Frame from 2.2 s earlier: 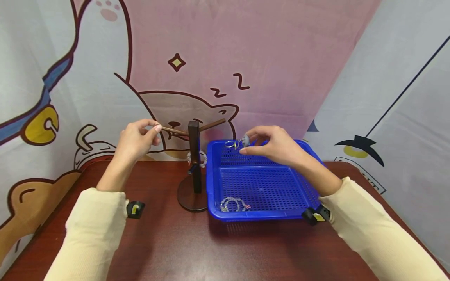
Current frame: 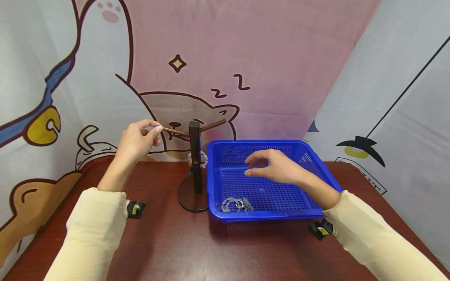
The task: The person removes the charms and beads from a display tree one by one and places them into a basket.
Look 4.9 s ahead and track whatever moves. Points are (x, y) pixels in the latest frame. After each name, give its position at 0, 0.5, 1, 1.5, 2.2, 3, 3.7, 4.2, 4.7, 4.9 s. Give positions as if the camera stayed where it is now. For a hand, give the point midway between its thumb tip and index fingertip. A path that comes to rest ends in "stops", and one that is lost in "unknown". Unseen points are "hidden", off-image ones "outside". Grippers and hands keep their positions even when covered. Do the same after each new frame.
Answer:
left hand: (165, 128) (166, 128) (166, 128) (165, 128) (167, 127) (184, 155) (197, 174) (190, 173) (183, 170) (181, 169)
right hand: (250, 171) (240, 151) (231, 132) (227, 125) (229, 125) (229, 125) (229, 125) (229, 131) (223, 137) (221, 138)

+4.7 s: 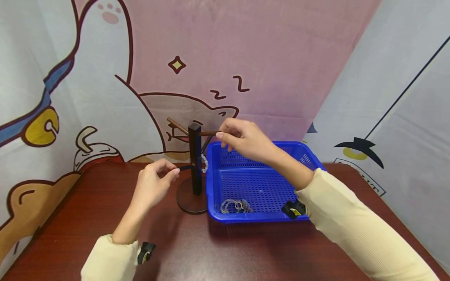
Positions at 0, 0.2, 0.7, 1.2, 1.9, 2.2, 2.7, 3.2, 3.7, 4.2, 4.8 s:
left hand: (182, 171) (180, 170) (175, 165) (174, 161) (175, 157) stops
right hand: (223, 138) (220, 139) (211, 144) (203, 147) (194, 149) (195, 151) (207, 162) (207, 174) stops

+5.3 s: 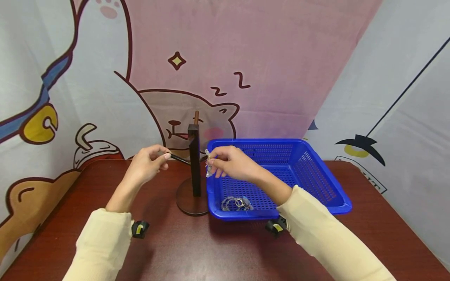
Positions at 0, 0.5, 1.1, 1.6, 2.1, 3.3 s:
pale translucent bead bracelet: (208, 163) (224, 158) (241, 167) (252, 181) (254, 190) (241, 204)
right hand: (212, 165) (229, 159) (248, 167) (261, 180) (263, 190) (292, 182)

